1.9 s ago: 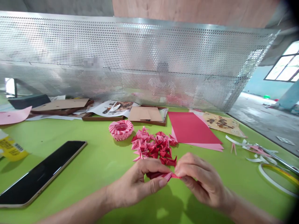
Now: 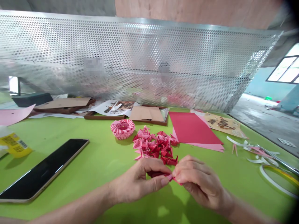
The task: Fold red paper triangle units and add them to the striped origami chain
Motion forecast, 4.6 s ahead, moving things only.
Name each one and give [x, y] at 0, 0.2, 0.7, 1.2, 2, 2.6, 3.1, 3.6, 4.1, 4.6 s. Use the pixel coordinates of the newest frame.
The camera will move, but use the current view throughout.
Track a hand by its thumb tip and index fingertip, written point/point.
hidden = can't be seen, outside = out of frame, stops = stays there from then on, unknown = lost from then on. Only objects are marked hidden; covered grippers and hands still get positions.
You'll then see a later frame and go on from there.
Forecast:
pink and red striped origami chain: [158, 175] [158, 176] [158, 175] [159, 178] [158, 175] [161, 166] [161, 166] [157, 164] [155, 163] [155, 162]
red paper triangle unit: [176, 179] [175, 181] [173, 178] [170, 179] [170, 177] [169, 164] [169, 164] [168, 162] [167, 161] [166, 161]
left hand: [173, 182]/[176, 186] [173, 183]/[176, 186] [172, 180]/[173, 185] [170, 182]/[171, 178] [165, 180]/[168, 170] [165, 162]/[169, 162] [166, 163]/[169, 163] [164, 170]/[171, 159] [163, 166]/[166, 162] [163, 166]/[166, 161]
right hand: [183, 184]/[175, 187] [182, 186]/[174, 189] [177, 178]/[170, 181] [176, 182]/[171, 183] [174, 178]/[170, 178] [169, 163]/[168, 167] [168, 162]/[168, 166] [169, 160]/[167, 164] [168, 165]/[166, 163] [167, 165]/[166, 164]

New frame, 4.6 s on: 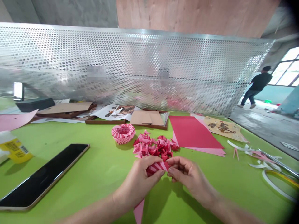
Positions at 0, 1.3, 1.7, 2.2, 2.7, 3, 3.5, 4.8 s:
pink and red striped origami chain: [156, 167] [155, 168] [153, 167] [152, 171] [152, 172] [151, 169] [145, 183] [142, 197]
red paper triangle unit: [167, 166] [165, 166] [164, 164] [164, 168] [164, 167] [164, 164] [160, 157] hidden
pink paper triangle unit: hidden hidden hidden [172, 143] [173, 143] [174, 143] [168, 154] [165, 165]
left hand: [164, 171]/[167, 165] [163, 171]/[164, 171] [161, 168]/[162, 169] [161, 173]/[162, 171] [162, 173]/[163, 171] [163, 170]/[162, 166] [158, 162]/[160, 156] [162, 168]/[167, 170]
right hand: [167, 170]/[166, 169] [174, 146]/[171, 145] [172, 147]/[171, 147] [172, 148]/[175, 152] [177, 142]/[177, 145] [179, 142]/[177, 144] [173, 156]/[171, 157] [168, 169]/[165, 170]

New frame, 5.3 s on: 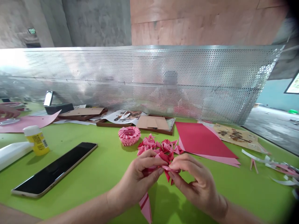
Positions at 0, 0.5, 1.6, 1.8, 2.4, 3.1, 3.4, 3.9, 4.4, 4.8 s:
pink and red striped origami chain: [144, 198] [142, 193] [149, 162] [150, 163] [151, 165] [153, 167] [152, 167] [153, 170] [154, 171] [150, 167]
pink paper triangle unit: [171, 169] [176, 155] [176, 154] [176, 157] [173, 165] [172, 169] [172, 170] [170, 174] [170, 175] [170, 167]
left hand: [165, 170]/[174, 166] [162, 161]/[164, 149] [160, 163]/[165, 156] [160, 166]/[167, 157] [162, 165]/[168, 166] [161, 168]/[167, 168] [162, 168]/[166, 168] [160, 173]/[167, 171] [160, 174]/[166, 173] [161, 167]/[167, 172]
right hand: [173, 173]/[170, 173] [176, 156]/[177, 164] [179, 158]/[181, 165] [179, 161]/[178, 164] [178, 170]/[176, 171] [176, 173]/[175, 175] [177, 176]/[174, 177] [177, 177]/[170, 176] [177, 177]/[169, 178] [173, 170]/[170, 173]

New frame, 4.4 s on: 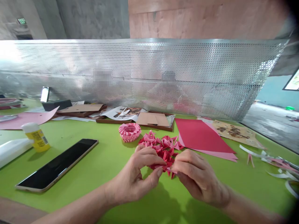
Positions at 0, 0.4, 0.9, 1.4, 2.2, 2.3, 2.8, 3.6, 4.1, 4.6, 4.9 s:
pink and red striped origami chain: [155, 167] [152, 162] [152, 163] [152, 163] [151, 164] [151, 164] [150, 162] [150, 162] [152, 163] stops
pink paper triangle unit: [171, 170] [172, 163] [171, 160] [174, 160] [176, 160] [176, 160] [175, 159] [175, 160] [177, 160] [172, 166] [171, 163]
left hand: [162, 169]/[168, 169] [162, 162]/[169, 167] [163, 163]/[169, 168] [163, 164]/[169, 168] [165, 163]/[170, 165] [165, 163]/[170, 166] [164, 161]/[169, 164] [163, 162]/[168, 164] [164, 163]/[169, 163] [163, 166]/[169, 167] [162, 166]/[168, 165]
right hand: [178, 172]/[171, 172] [175, 165]/[171, 168] [173, 161]/[173, 169] [172, 160]/[176, 171] [173, 161]/[175, 171] [173, 161]/[175, 171] [172, 161]/[173, 169] [172, 159]/[174, 170] [172, 159]/[174, 170] [174, 169]/[168, 170] [174, 166]/[169, 160]

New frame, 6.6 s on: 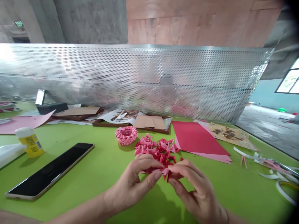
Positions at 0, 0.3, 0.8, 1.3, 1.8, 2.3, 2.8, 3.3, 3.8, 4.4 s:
pink and red striped origami chain: [152, 171] [155, 174] [157, 180] [149, 157] [149, 183] [137, 173] [135, 165] [137, 172] [140, 176] [143, 183]
pink paper triangle unit: [165, 172] [166, 175] [166, 179] [167, 169] [168, 162] [164, 157] [160, 153] [156, 149] [159, 154] [160, 154]
pink paper triangle unit: hidden hidden hidden [148, 197] [148, 197] [148, 197] [151, 185] [155, 177] stops
left hand: [162, 174]/[167, 174] [161, 179]/[167, 174] [160, 183]/[168, 179] [162, 158]/[164, 163] [166, 160]/[170, 163] [151, 146]/[154, 146] [147, 142]/[149, 142] [152, 149]/[155, 149] [155, 154]/[159, 154] [161, 160]/[165, 162]
right hand: [174, 180]/[168, 171] [171, 180]/[168, 175] [168, 184]/[163, 177] [178, 160]/[171, 155] [171, 167]/[166, 158] [167, 174]/[164, 164] [158, 188]/[153, 192] [166, 169]/[159, 165] [171, 172]/[171, 176] [173, 166]/[173, 177]

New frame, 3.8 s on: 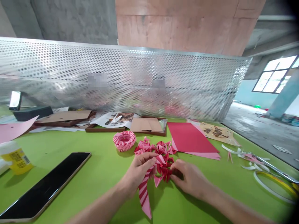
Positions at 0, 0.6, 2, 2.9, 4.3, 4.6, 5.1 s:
pink and red striped origami chain: [144, 182] [148, 188] [153, 202] [154, 196] [151, 191] [150, 194] [153, 198]
red paper triangle unit: [170, 172] [174, 169] [168, 179] [171, 175] [175, 177] [175, 181] [175, 177]
left hand: [157, 159]/[160, 159] [163, 165]/[167, 166] [169, 180]/[170, 181] [172, 174]/[173, 181] [166, 168]/[170, 167] [166, 168]/[169, 174] [169, 169]/[172, 182]
right hand: [172, 174]/[172, 177] [174, 169]/[175, 179] [169, 178]/[172, 182] [172, 180]/[169, 170] [178, 179]/[175, 182] [179, 183]/[175, 185] [179, 181]/[175, 180]

